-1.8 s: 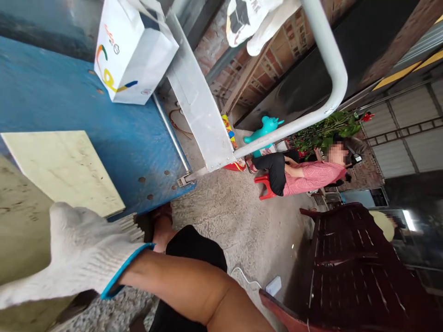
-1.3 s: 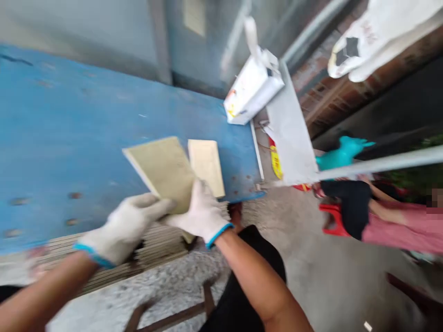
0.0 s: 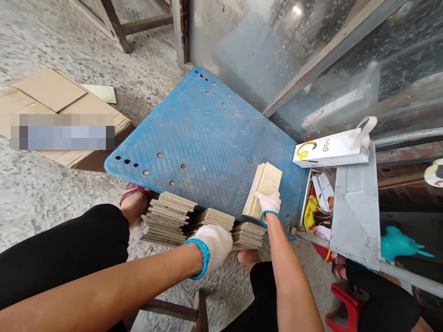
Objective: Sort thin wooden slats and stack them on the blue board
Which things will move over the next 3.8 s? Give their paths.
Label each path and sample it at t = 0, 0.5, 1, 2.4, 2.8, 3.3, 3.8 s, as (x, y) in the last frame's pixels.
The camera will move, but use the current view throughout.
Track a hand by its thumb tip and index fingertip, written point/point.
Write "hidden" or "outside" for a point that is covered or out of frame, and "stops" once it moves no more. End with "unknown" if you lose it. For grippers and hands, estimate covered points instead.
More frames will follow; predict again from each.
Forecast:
thin wooden slat: (269, 189) (266, 189) (264, 193) (294, 204) stops
right hand: (255, 194)/(274, 193) (253, 194)/(273, 193) (266, 194)/(273, 193) (255, 224)/(246, 228) (298, 206)/(279, 202) (290, 206)/(269, 200) (276, 222)/(275, 221)

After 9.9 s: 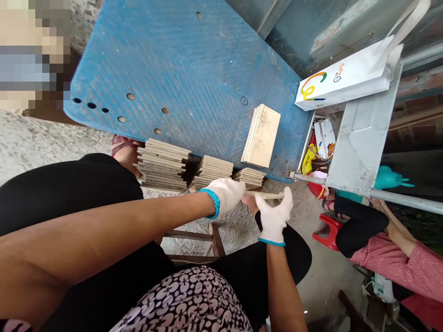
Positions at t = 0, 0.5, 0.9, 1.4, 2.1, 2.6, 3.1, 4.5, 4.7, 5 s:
thin wooden slat: (262, 195) (267, 184) (259, 171) (267, 138) (265, 134) stops
left hand: (236, 199)/(239, 192) (256, 196)/(249, 200) (255, 177)/(245, 186) (233, 197)/(228, 195) (220, 201)/(217, 198) (214, 202)/(215, 199) (208, 208)/(214, 203) unknown
right hand: (258, 194)/(287, 188) (261, 202)/(293, 188) (239, 191)/(268, 174) (253, 146)/(276, 141) (256, 137)/(275, 137) (248, 159)/(273, 149) (247, 164)/(265, 150) (262, 168)/(279, 167) (247, 180)/(270, 178) (236, 179)/(263, 180)

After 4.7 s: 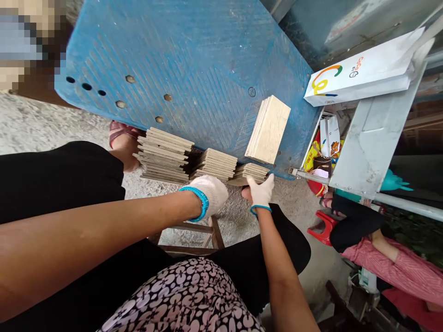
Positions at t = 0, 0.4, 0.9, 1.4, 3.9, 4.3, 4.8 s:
thin wooden slat: hidden (241, 185) (245, 184) (278, 197) (274, 129) stops
right hand: (251, 176)/(274, 175) (239, 174)/(266, 177) (250, 180)/(275, 181) (282, 204)/(322, 195) (267, 132)/(286, 132) (259, 170)/(280, 172) (240, 174)/(269, 177)

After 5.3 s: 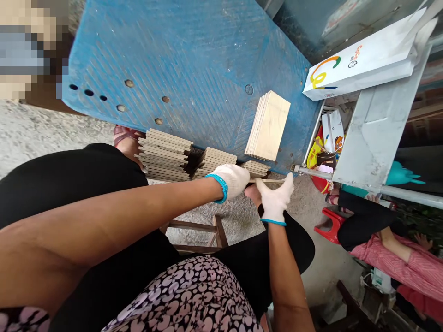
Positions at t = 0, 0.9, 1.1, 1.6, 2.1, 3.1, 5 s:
thin wooden slat: (262, 181) (261, 158) (259, 146) (248, 136) (255, 129) (276, 123) (272, 127)
left hand: (242, 183)/(241, 180) (253, 166)/(250, 168) (253, 155)/(252, 156) (242, 148)/(241, 149) (252, 136)/(252, 137) (226, 200)/(222, 195) unknown

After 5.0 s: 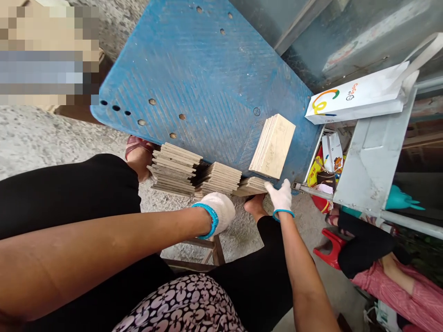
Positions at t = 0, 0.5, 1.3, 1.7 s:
thin wooden slat: hidden (244, 195) (266, 204) (279, 209)
right hand: (267, 183)/(285, 180) (244, 184)/(271, 186) (268, 205)/(295, 204) (276, 214)/(317, 204)

